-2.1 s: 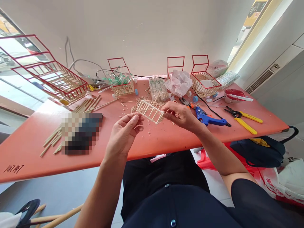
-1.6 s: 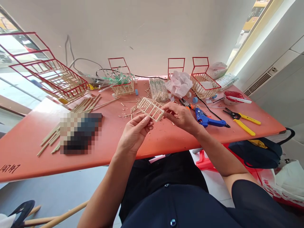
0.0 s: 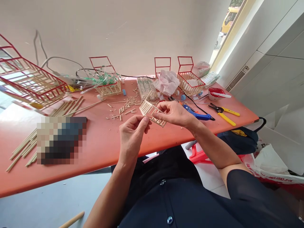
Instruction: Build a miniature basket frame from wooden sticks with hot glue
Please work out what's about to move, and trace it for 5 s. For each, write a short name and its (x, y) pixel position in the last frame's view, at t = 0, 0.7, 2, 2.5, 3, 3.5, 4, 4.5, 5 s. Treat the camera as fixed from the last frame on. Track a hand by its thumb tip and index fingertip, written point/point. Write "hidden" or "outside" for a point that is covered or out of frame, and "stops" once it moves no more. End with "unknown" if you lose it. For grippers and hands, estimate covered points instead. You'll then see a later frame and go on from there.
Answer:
small unpainted wooden stick basket frame: (153, 113) (153, 113) (150, 115) (150, 115) (148, 114) (148, 115) (145, 116) stops
left hand: (149, 116)/(151, 121) (148, 115)/(149, 121) (150, 120)/(148, 125) (146, 119)/(146, 122) (142, 117)/(141, 121) (142, 120)/(142, 124) (140, 123)/(141, 127) stops
right hand: (148, 116)/(158, 117) (150, 118)/(157, 117) (150, 119)/(158, 120) (143, 120)/(158, 121) (154, 118)/(154, 115) (147, 118)/(153, 120) (148, 120)/(152, 122) (148, 120)/(151, 122) (158, 117)/(163, 114)

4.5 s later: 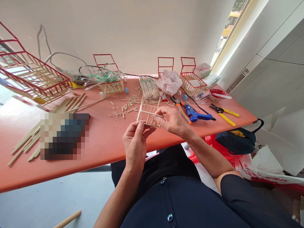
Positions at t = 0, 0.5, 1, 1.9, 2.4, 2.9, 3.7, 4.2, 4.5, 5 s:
small unpainted wooden stick basket frame: (150, 115) (149, 114) (153, 115) (152, 116) (153, 116) (152, 116) (156, 113) stops
left hand: (145, 121)/(145, 125) (143, 121)/(144, 125) (146, 122)/(147, 126) (145, 122)/(146, 125) (146, 122)/(147, 126) (147, 122)/(146, 126) (130, 137)/(124, 141) (105, 103)/(107, 108) (120, 106)/(119, 107) (119, 110)/(120, 111)
right hand: (153, 118)/(155, 120) (163, 115)/(166, 113) (156, 120)/(158, 117) (157, 120)/(159, 120) (157, 121)/(159, 122) (157, 121)/(159, 122) (160, 122)/(161, 121) (164, 116)/(162, 113) (164, 91)/(171, 102) (156, 105)/(156, 108)

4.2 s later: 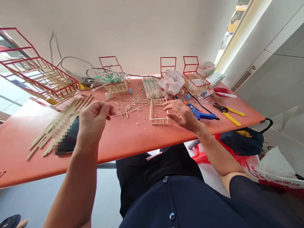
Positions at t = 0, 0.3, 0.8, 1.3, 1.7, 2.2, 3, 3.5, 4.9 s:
small unpainted wooden stick basket frame: (159, 111) (159, 111) (159, 111) (159, 111) (159, 111) (160, 110) (165, 109) (162, 110) (157, 110)
short wooden stick piece: (127, 115) (127, 115) (127, 115) (143, 119) (155, 124) (156, 117) (162, 114) hidden (160, 123)
left hand: (109, 103)/(111, 108) (124, 106)/(122, 107) (123, 110)/(123, 111) (147, 122)/(138, 120) (153, 127)/(153, 122) (153, 117)/(156, 117) (160, 115)/(162, 117) (162, 115)/(165, 117) (159, 127)/(161, 125)
right hand: (165, 115)/(164, 113) (165, 90)/(172, 101) (158, 104)/(158, 108) (149, 119)/(150, 120) (157, 125)/(159, 127) (163, 120)/(164, 123) (163, 115)/(165, 117) (164, 116)/(165, 118) (157, 124)/(160, 127)

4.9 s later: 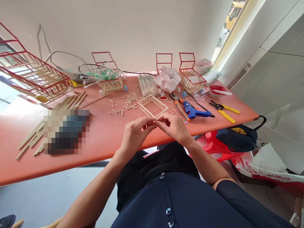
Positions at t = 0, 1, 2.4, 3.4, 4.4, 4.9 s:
short wooden stick piece: hidden hidden (152, 116) (154, 116) (149, 118) (160, 120)
left hand: (155, 124)/(156, 123) (106, 100)/(109, 98) (151, 120)/(155, 117) (155, 117)/(158, 117) (148, 118)/(152, 119) (157, 120)/(159, 121)
right hand: (152, 121)/(156, 124) (156, 128)/(157, 133) (162, 116)/(164, 120) (157, 114)/(158, 117) (158, 119)/(160, 121) (162, 119)/(160, 123)

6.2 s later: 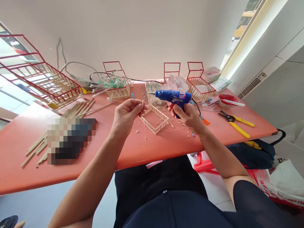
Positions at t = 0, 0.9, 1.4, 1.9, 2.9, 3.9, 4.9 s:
blue hot glue gun: (174, 98) (169, 104) (169, 104) (174, 99) hidden (167, 107) (203, 98)
short wooden stick piece: (143, 102) (143, 103) (143, 104) (141, 103) (137, 103) (137, 103) (139, 105)
left hand: (147, 104)/(142, 104) (148, 105)/(143, 106) (147, 104)/(143, 106) (145, 105)/(141, 105) (139, 98)/(136, 105) (140, 97)/(135, 108) (140, 103)/(134, 105)
right hand: (172, 105)/(169, 111) (168, 110)/(174, 119) (166, 111)/(175, 120) (172, 107)/(172, 114) unknown

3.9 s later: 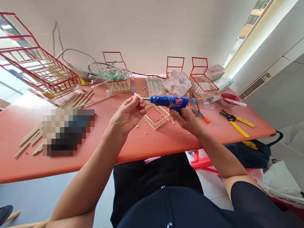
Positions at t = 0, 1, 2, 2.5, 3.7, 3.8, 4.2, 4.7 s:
small unpainted wooden stick basket frame: (155, 115) (155, 115) (155, 115) (154, 114) (148, 118) stops
blue hot glue gun: (170, 103) (207, 96) (207, 121) stops
short wooden stick piece: (139, 96) (141, 99) (141, 110) (124, 123) (136, 121) stops
left hand: (143, 91)/(137, 101) (143, 96)/(136, 98) (144, 111)/(137, 109) (128, 126)/(122, 124) (136, 121)/(134, 124) (136, 122)/(134, 125) (137, 122)/(135, 126) (136, 120)/(134, 125)
right hand: (167, 110)/(176, 117) (209, 104)/(207, 90) (177, 109)/(164, 107) (166, 106)/(155, 108) (161, 113)/(158, 116) stops

